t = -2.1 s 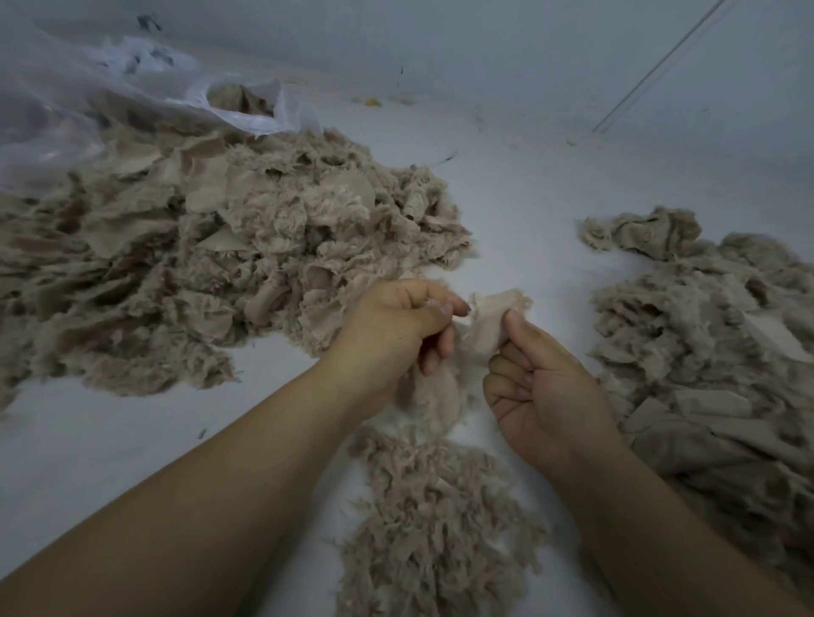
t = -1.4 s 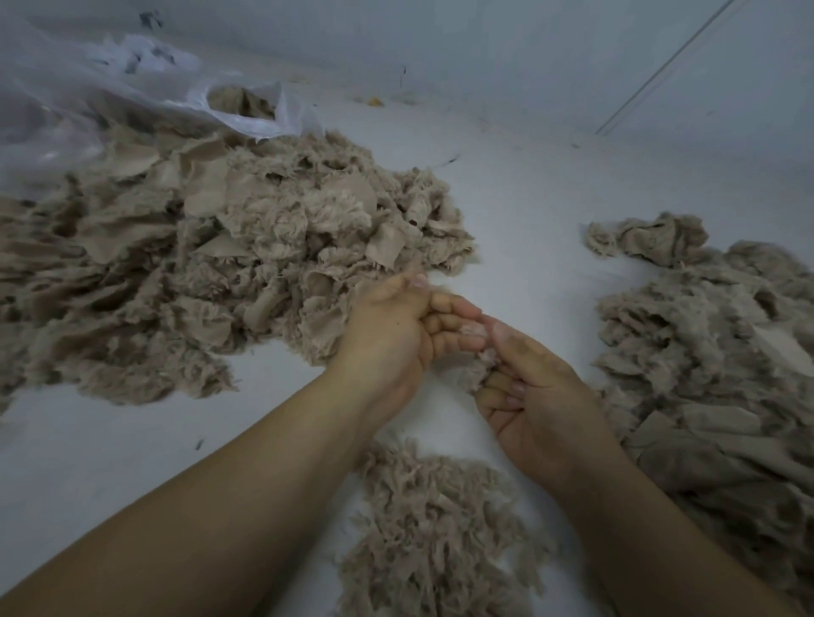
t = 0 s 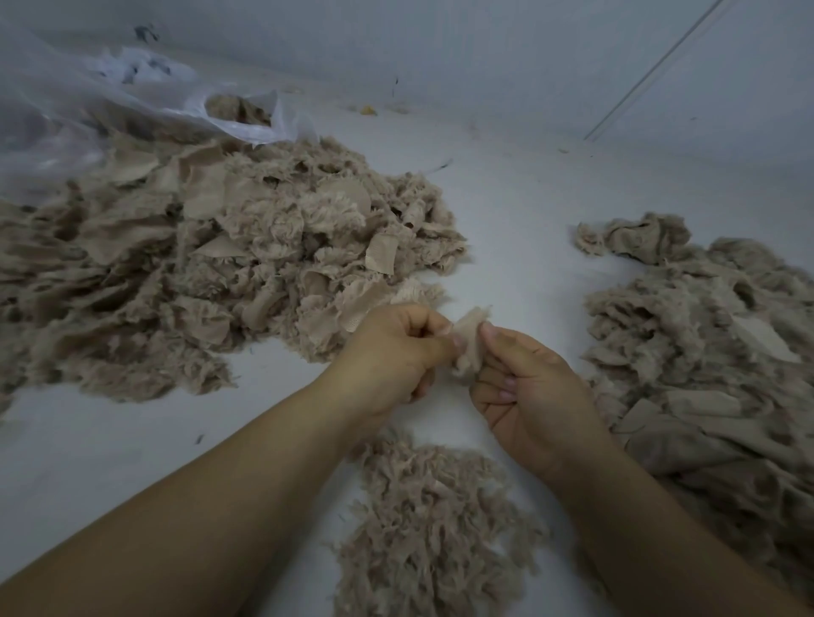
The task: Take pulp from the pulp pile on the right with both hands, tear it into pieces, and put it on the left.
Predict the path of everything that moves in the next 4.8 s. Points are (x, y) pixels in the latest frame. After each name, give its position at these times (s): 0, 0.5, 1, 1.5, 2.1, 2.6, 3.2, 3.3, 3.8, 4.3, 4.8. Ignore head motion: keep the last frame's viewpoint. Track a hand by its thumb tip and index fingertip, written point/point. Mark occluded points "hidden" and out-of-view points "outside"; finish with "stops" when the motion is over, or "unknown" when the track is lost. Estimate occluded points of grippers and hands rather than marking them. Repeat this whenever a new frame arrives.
beige pulp piece: (469, 338) (468, 323) (474, 336) (459, 340) (469, 348) (485, 354) (403, 296) (406, 297) (378, 290) stops
left hand: (458, 335)/(447, 349) (458, 332)/(442, 343) (473, 335)/(456, 378) (454, 344)/(462, 345) (444, 307)/(448, 338) (483, 385)/(461, 403) (370, 298)/(372, 316) (367, 307)/(371, 317) (501, 351)/(506, 339) (617, 332)/(711, 317) (527, 349)/(539, 354)
right hand: (481, 326)/(473, 341) (485, 323)/(493, 346) (491, 323)/(486, 339) (472, 334)/(484, 357) (478, 327)/(456, 349) (485, 325)/(465, 347) (499, 326)/(481, 338) (507, 326)/(490, 335) (574, 345)/(566, 344) (638, 359)/(621, 359) (610, 355)/(563, 328)

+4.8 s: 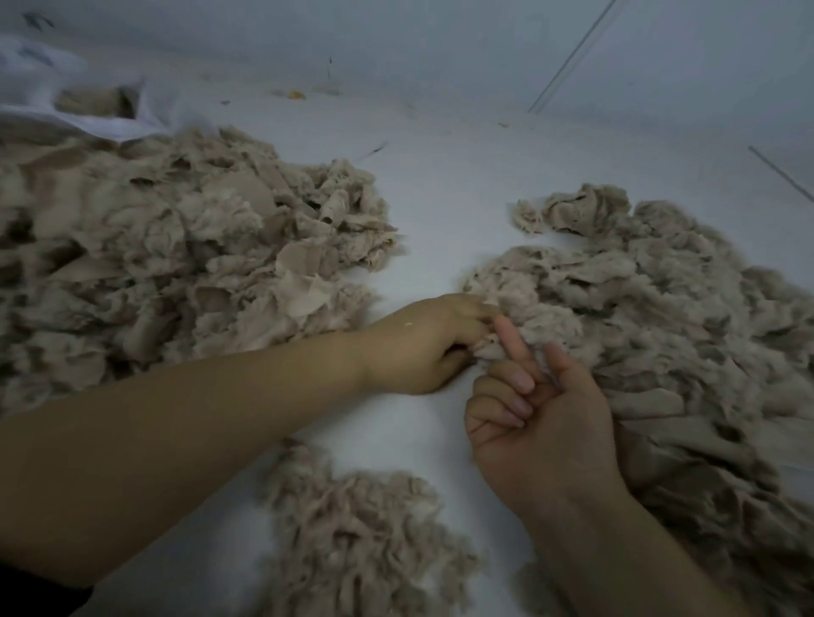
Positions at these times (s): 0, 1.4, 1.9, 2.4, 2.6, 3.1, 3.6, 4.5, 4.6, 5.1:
beige pulp piece: hidden (421, 340) (422, 329) (422, 331) (419, 334) (393, 350) (390, 364) (374, 359) (376, 355) (367, 344)
left hand: (461, 347)/(475, 350) (394, 359)/(405, 348) (397, 328)/(402, 334) (393, 341)/(401, 337) (397, 349)/(418, 326) (374, 306)/(374, 320) (394, 317)/(394, 340) (378, 317)/(379, 336) (369, 308)/(364, 338) (354, 297)/(369, 340)
right hand: (543, 346)/(493, 321) (468, 326)/(415, 314) (467, 325)/(426, 310) (459, 329)/(442, 329) (452, 325)/(429, 315) (445, 324)/(446, 349) (427, 322)/(404, 292) (377, 346)/(384, 355) (392, 334)/(396, 350) (399, 330)/(388, 313)

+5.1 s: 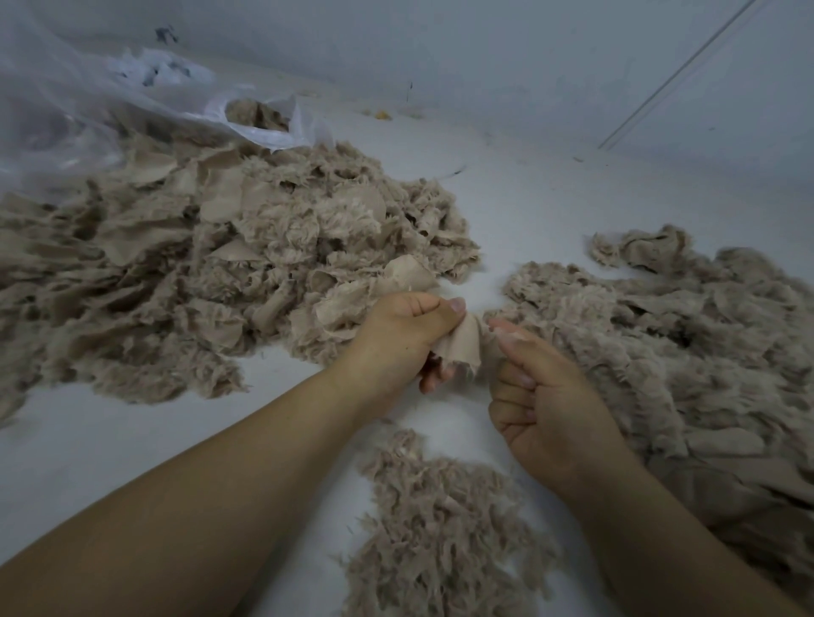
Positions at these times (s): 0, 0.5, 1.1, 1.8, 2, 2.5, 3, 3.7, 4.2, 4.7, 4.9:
beige pulp piece: (463, 345) (478, 353) (473, 352) (468, 344) (475, 344) (415, 284) hidden hidden hidden hidden hidden
left hand: (460, 301)/(467, 341) (463, 317)/(471, 351) (467, 307)/(458, 350) (459, 291)/(455, 336) (471, 316)/(464, 317) (378, 333)/(387, 323) (478, 352)/(495, 351) (481, 343)/(485, 306) (467, 327)/(471, 332) (478, 323)/(470, 338) (476, 330)/(467, 356)
right hand: (496, 336)/(483, 320) (514, 338)/(510, 313) (496, 337)/(502, 352) (501, 333)/(502, 356) (501, 335)/(489, 350) (515, 336)/(503, 347) (523, 331)/(507, 347) (506, 335)/(499, 340) (506, 334)/(505, 354) (487, 339)/(490, 354) (496, 335)/(505, 357)

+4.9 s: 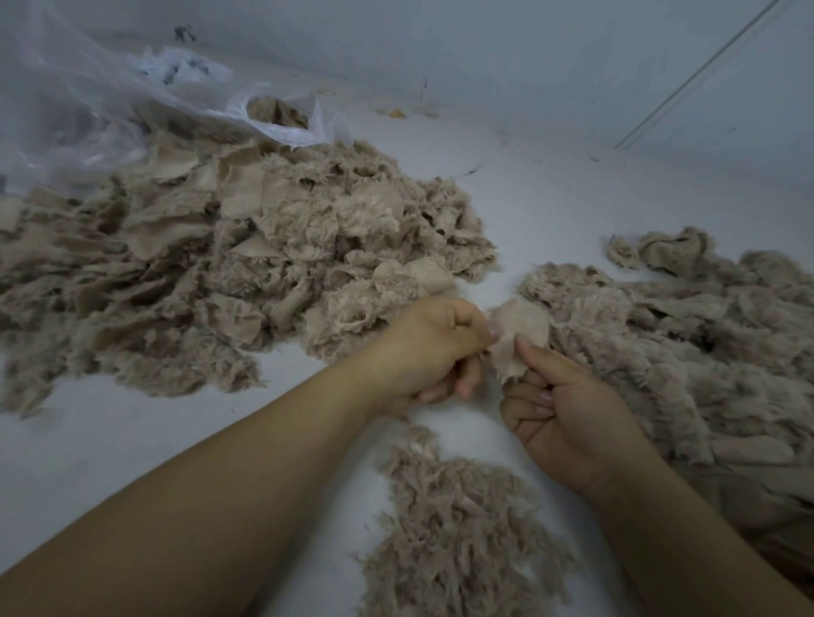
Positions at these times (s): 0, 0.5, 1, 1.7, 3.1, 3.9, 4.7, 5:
beige pulp piece: (518, 336) (511, 343) (430, 279) hidden hidden hidden hidden hidden
beige pulp piece: hidden hidden (508, 319) (516, 345) (499, 353) (485, 342) (492, 360) (494, 356)
left hand: (494, 331)/(485, 357) (500, 332)/(507, 314) (389, 313)/(396, 308) (496, 340)/(508, 346) (476, 313)/(467, 342) (474, 287)/(480, 346) (487, 378)/(488, 349) (488, 332)/(475, 356)
right hand: (515, 336)/(525, 358) (507, 339)/(511, 356) (517, 344)/(496, 332) (520, 342)/(536, 343) (522, 338)/(533, 360) (500, 350)/(510, 363) (517, 339)/(524, 357) (518, 328)/(517, 354)

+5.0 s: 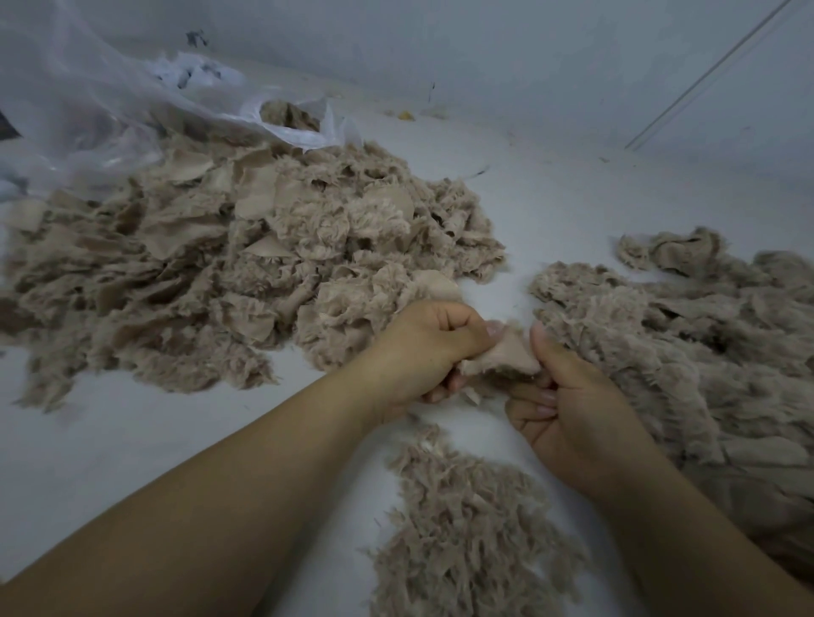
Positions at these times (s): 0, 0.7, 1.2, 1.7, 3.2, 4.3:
beige pulp piece: (504, 355) (513, 349) (530, 335) (521, 336) (429, 293) (429, 293)
small beige pulp scrap: hidden hidden hidden hidden (514, 328) (522, 362)
left hand: (497, 331)/(484, 356) (476, 314)/(477, 338) (492, 415)/(475, 435) (477, 399)/(453, 412) (501, 323)/(486, 331) (507, 393)/(486, 403)
right hand: (527, 327)/(527, 353) (533, 335)/(527, 347) (549, 331)/(547, 344) (539, 334)/(542, 351) (524, 330)/(513, 356) (537, 336)/(546, 363)

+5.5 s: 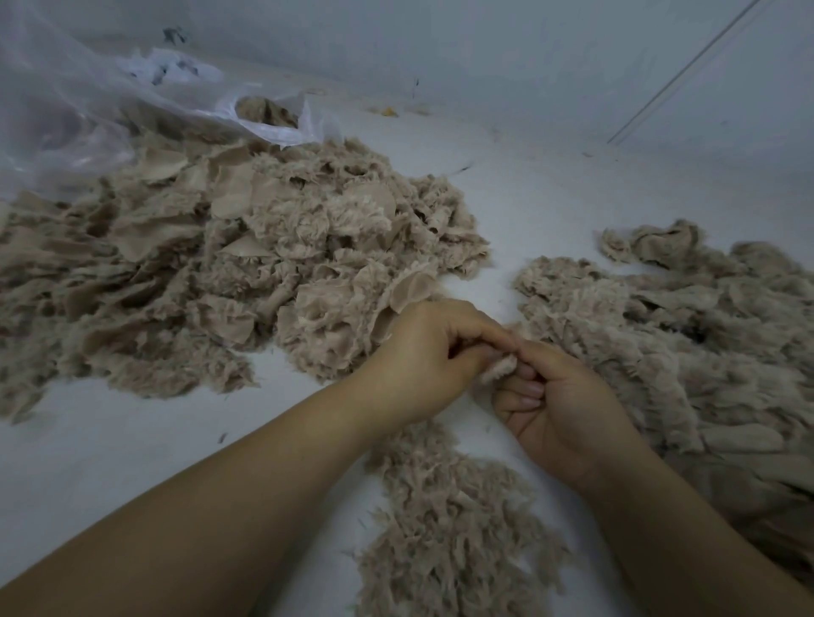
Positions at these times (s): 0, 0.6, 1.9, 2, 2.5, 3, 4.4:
thin beige pulp scrap: hidden (519, 340) (498, 306) (493, 296) (516, 349) (498, 351) (500, 342)
left hand: (487, 346)/(508, 340) (420, 324)/(427, 326) (478, 317)/(485, 335) (485, 316)/(492, 323) (510, 328)/(494, 340) (497, 322)/(505, 326) (505, 413)/(455, 401)
right hand: (507, 338)/(511, 348) (540, 329)/(536, 340) (546, 335)/(549, 340) (538, 327)/(534, 331) (520, 336)/(502, 330) (509, 339)/(510, 343) (514, 339)/(539, 354)

